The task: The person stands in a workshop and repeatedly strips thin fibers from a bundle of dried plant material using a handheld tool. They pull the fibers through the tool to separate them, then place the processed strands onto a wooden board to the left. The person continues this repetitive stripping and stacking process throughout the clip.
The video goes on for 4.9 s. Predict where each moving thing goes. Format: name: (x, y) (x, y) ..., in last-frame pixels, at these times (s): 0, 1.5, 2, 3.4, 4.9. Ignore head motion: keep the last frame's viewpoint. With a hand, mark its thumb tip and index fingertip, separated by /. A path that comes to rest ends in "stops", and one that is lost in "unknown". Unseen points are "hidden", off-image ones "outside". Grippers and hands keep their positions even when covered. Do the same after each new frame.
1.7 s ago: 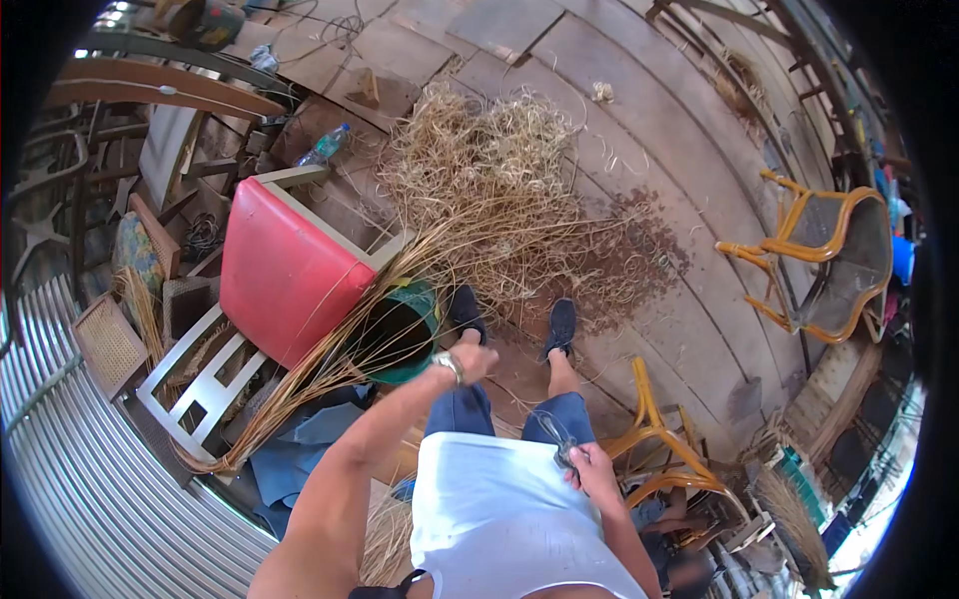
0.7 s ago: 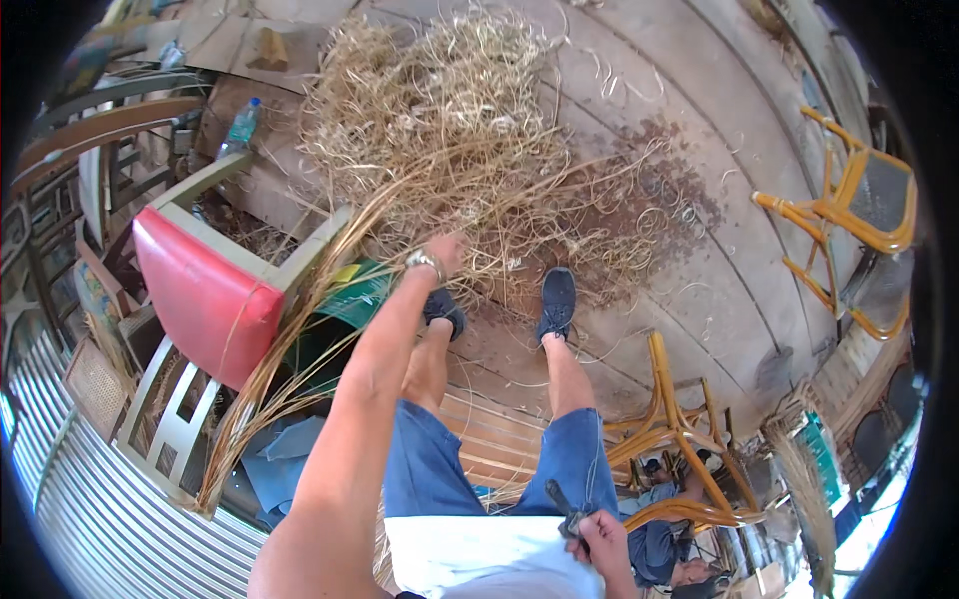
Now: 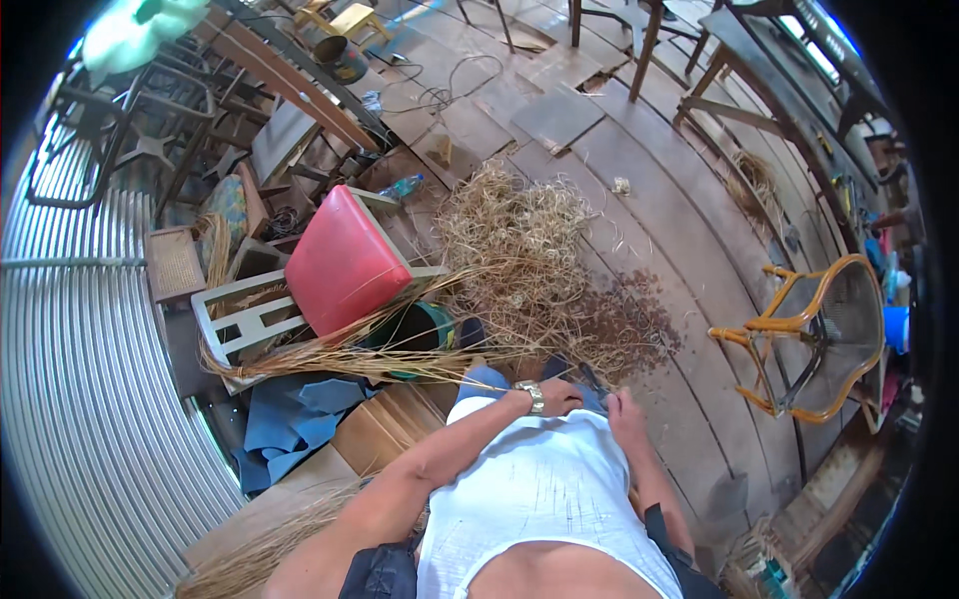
dark-handled knife tool: (596, 385) (630, 363) (753, 401) (681, 311) (569, 345)
single long rattan strand: (502, 388) (597, 391) (593, 392) (653, 350) (612, 346)
left hand: (579, 405)/(576, 406) (600, 403)/(588, 393) (437, 352)/(432, 348) (579, 376)/(578, 393) (584, 366)/(567, 374)
right hand: (613, 398)/(617, 404) (648, 380)/(649, 387) (759, 406)/(757, 415) (694, 314)/(683, 322) (587, 354)/(590, 372)

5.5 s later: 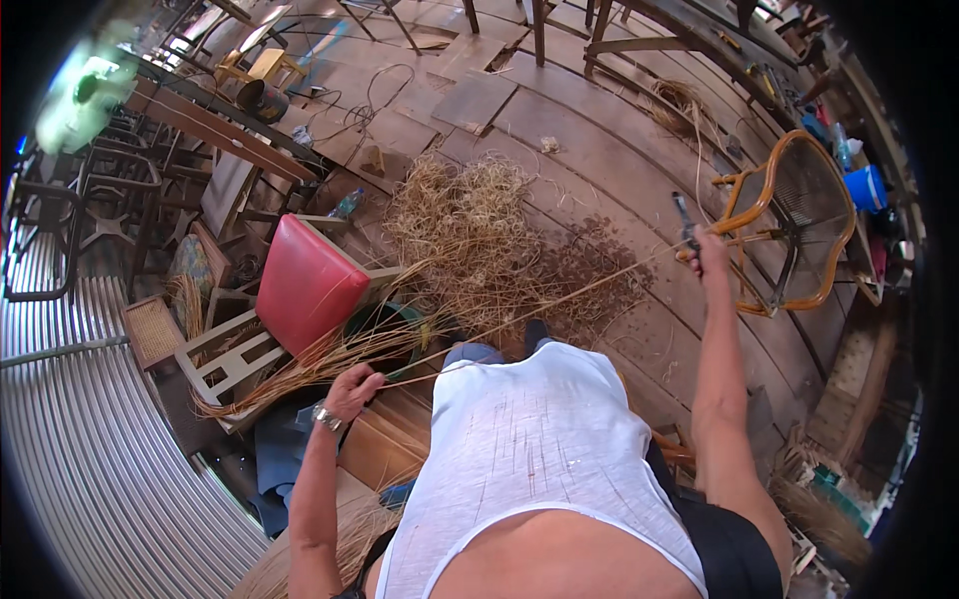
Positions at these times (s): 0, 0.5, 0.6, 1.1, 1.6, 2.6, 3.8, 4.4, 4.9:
dark-handled knife tool: (686, 223) (746, 264) (672, 241) (534, 265) (617, 206) (539, 285) (584, 228) (553, 257) (568, 271)
single long rattan strand: (539, 310) (533, 303) (519, 303) (494, 254) (547, 282) (571, 274) (508, 335) (538, 302) (504, 320)
left hand: (382, 377)/(377, 386) (317, 371)/(319, 377) (384, 345)/(379, 348) (496, 241)/(487, 216) (484, 335)/(487, 344) (547, 316)/(547, 323) (415, 423)/(404, 411) (509, 332)/(499, 352) (428, 383)/(401, 357)
right hand: (698, 223)/(697, 241) (754, 246)/(754, 255) (686, 243)/(688, 255) (550, 263)/(542, 279) (624, 203)/(611, 215) (560, 295)/(565, 302) (597, 228)/(602, 241) (569, 260)/(575, 273) (583, 273)/(591, 289)

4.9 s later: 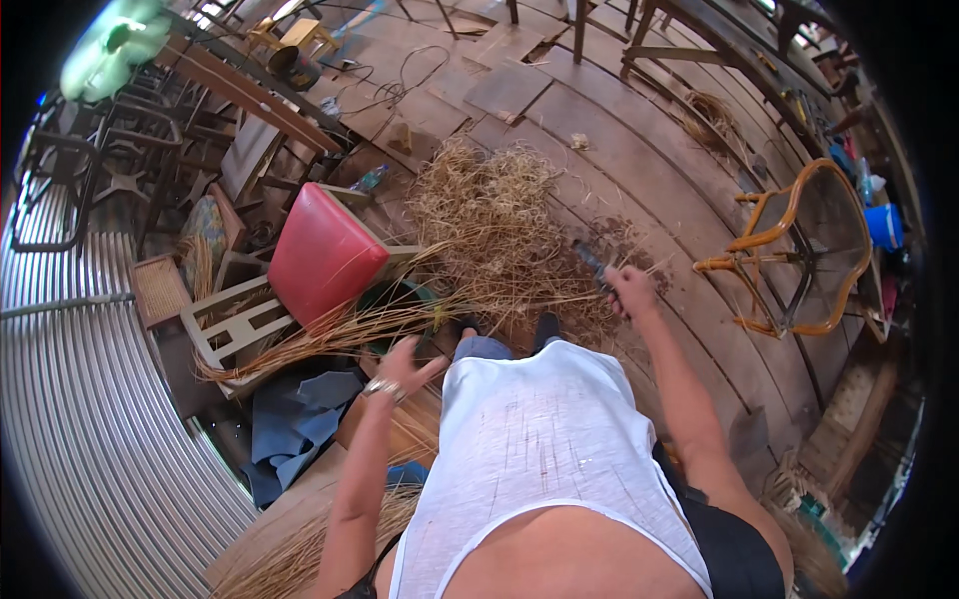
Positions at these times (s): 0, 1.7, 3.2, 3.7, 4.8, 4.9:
dark-handled knife tool: (593, 265) (643, 221) (451, 273) (406, 314) (430, 437) (447, 427)
single long rattan strand: (524, 307) (520, 353) (513, 564) (513, 569) (424, 412) (435, 400)
left hand: (442, 363)/(416, 335) (442, 411)/(441, 414) outside (495, 594)/(497, 594) (390, 395)/(402, 390) (394, 373)/(404, 368)
right hand: (608, 269)/(613, 285) (655, 229)/(658, 236) (441, 268)/(463, 263) (389, 312)/(410, 304) (446, 433)/(452, 425) (463, 422)/(471, 414)

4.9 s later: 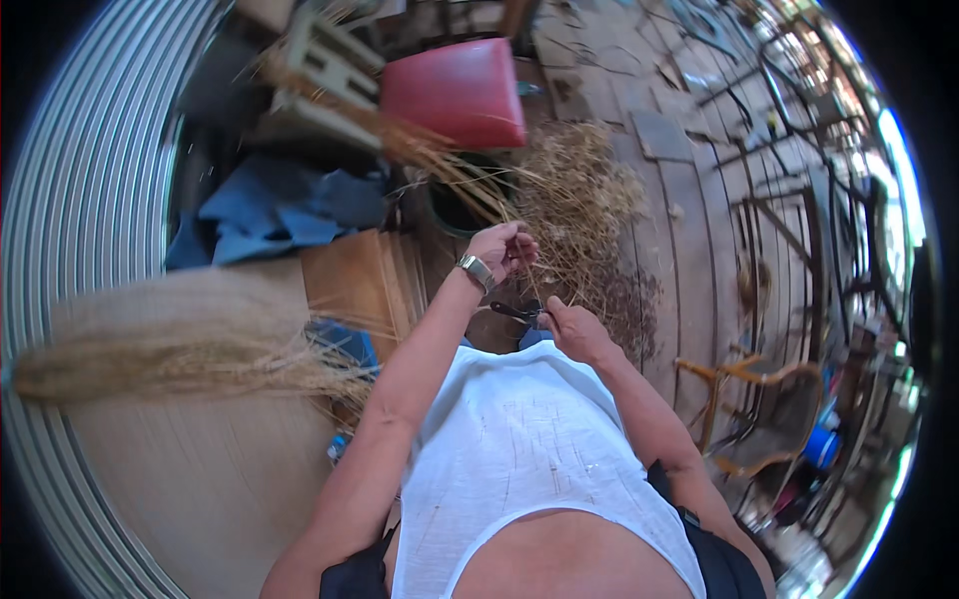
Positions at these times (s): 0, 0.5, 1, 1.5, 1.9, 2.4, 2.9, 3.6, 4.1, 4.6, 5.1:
dark-handled knife tool: (520, 311) (674, 289) (641, 268) (634, 279) (624, 253) (700, 254) (620, 254) (689, 277) (617, 270) (623, 276) (588, 325)
single long rattan strand: (533, 279) (623, 251) (632, 251) (648, 265) (657, 258) (617, 290) (646, 262) (335, 384) (358, 521) (330, 462) hidden
left hand: (515, 225)/(526, 230) (587, 285)/(588, 296) (626, 227)/(620, 232) (657, 238)/(646, 233) (636, 279)/(619, 294) (482, 327)/(471, 323) (629, 277)/(616, 286) (335, 431)/(335, 428) (341, 549)/(339, 544) (315, 477)/(315, 474) (307, 466)/(301, 461)
right hand: (546, 316)/(557, 315) (674, 291)/(668, 296) (658, 276)/(656, 280) (647, 276)/(643, 281) (637, 267)/(633, 282) (708, 263)/(703, 273) (633, 262)/(631, 277) (696, 272)/(698, 280) (623, 261)/(635, 267) (628, 265)/(643, 273) (594, 315)/(613, 325)

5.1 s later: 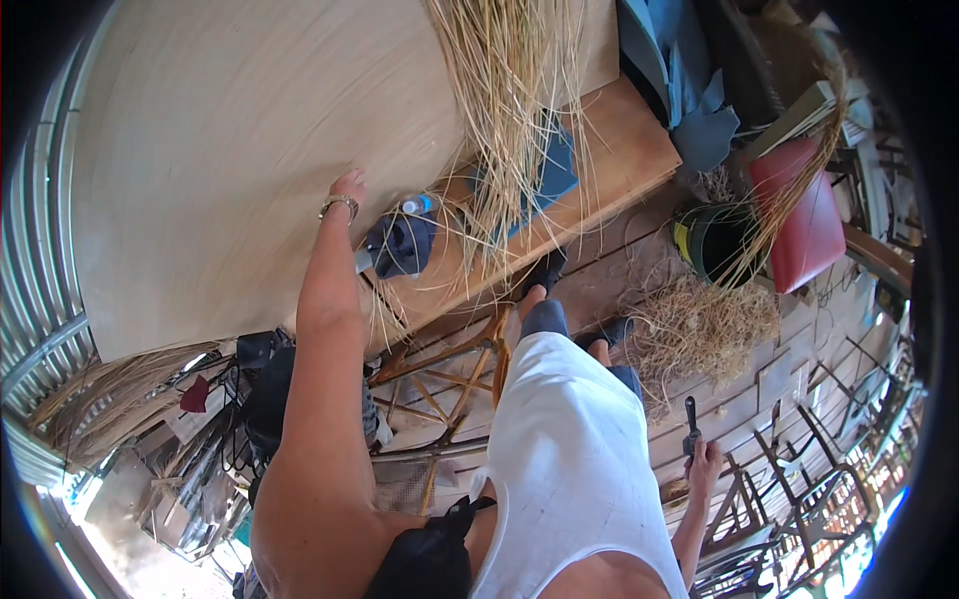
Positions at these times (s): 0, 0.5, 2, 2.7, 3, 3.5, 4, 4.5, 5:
dark-handled knife tool: (691, 431) (670, 403) (588, 472) (583, 462) (588, 463) (559, 463) (580, 470) (603, 491) (584, 491)
left hand: (363, 183)/(360, 170) (514, 258)/(504, 239) (693, 284)/(684, 266) (689, 256)/(678, 246) (665, 260)/(653, 251) (671, 304)/(660, 288) (664, 313)/(658, 296) (698, 292)/(689, 279) (751, 331)/(745, 325)
right hand: (703, 436)/(697, 452) (680, 414)/(677, 424) (590, 479)/(579, 482) (585, 470)/(572, 471) (585, 474)/(573, 473) (557, 470)/(544, 470) (575, 480)/(563, 479) (598, 500)/(588, 497) (581, 501)/(570, 499)

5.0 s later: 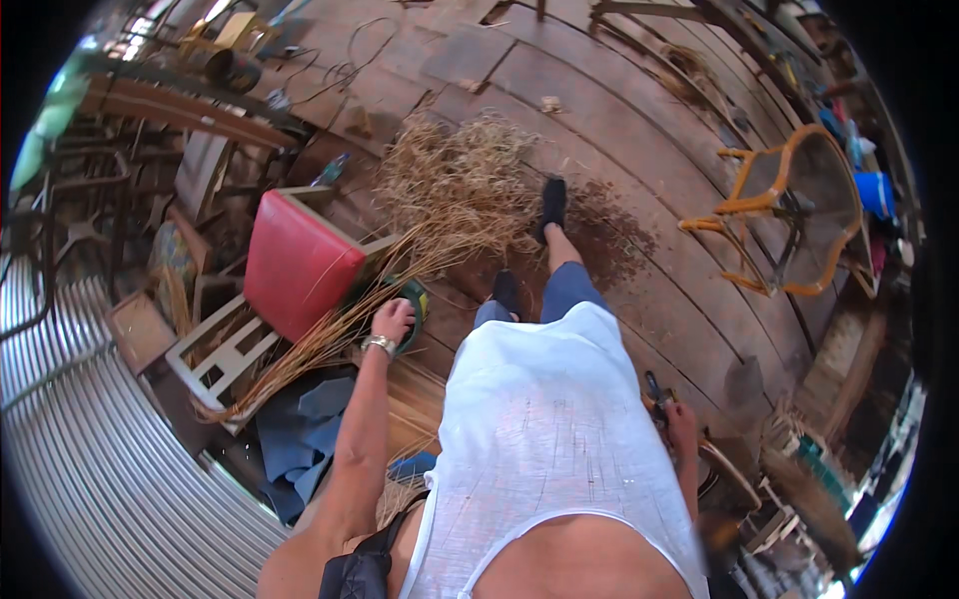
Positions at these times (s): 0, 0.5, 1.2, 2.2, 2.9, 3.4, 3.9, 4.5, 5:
dark-handled knife tool: (658, 395) (650, 334) (663, 441) hidden (606, 395) (629, 368) (594, 377) (551, 414) (535, 407)
tied bundle of rattan strands: (318, 343) (318, 343) (318, 343) (318, 343) (318, 343) (318, 343) (335, 356) (374, 361) (379, 354)
left hand: (407, 303)/(410, 305) (446, 435)/(450, 443) (468, 349)/(466, 352) (480, 311)/(480, 310) (557, 248)/(558, 242) (414, 353)/(402, 351) (338, 326)/(328, 324) (373, 328)/(365, 329) (423, 301)/(423, 305)
right hand: (668, 399)/(668, 410) (664, 333)/(669, 343) (661, 434)/(664, 444) (629, 455)/(627, 458) (615, 398)/(618, 409) (638, 364)/(645, 374) (606, 378)/(614, 388) (560, 411)/(567, 424) (546, 409)/(550, 422)

